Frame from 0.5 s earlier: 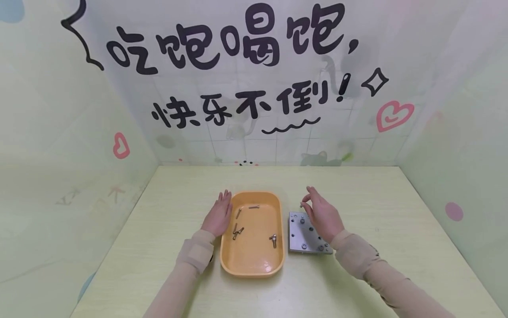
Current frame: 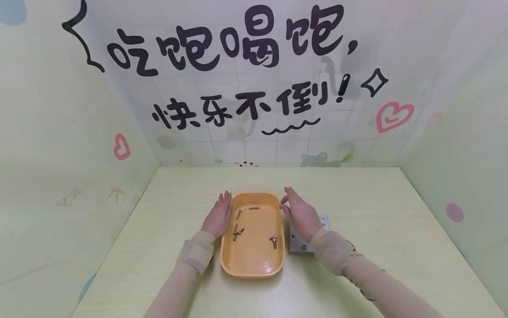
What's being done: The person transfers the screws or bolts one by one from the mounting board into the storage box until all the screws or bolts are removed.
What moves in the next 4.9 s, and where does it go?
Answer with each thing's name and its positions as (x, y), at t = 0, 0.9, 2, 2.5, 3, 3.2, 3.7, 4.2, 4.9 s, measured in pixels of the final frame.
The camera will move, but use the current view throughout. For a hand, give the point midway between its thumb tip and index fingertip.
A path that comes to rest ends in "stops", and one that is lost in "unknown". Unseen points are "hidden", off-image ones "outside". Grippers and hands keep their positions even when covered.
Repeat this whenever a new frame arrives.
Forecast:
small metal screw: (280, 209) (253, 215) (236, 243) stops
right hand: (275, 201) (247, 207) (240, 218) (240, 219) (248, 215) (256, 213) (281, 212) (289, 214) (306, 220)

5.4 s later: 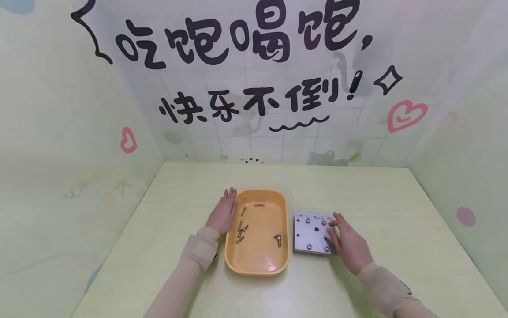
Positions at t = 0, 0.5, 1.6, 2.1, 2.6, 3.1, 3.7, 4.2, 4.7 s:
small metal screw: (333, 245) (333, 245) (331, 246) (331, 246) (334, 238) (327, 230) (296, 222) (274, 222) (260, 217)
right hand: (322, 226) (328, 227) (326, 241) (327, 238) (330, 227) (324, 218) (291, 209) (269, 207) (255, 203)

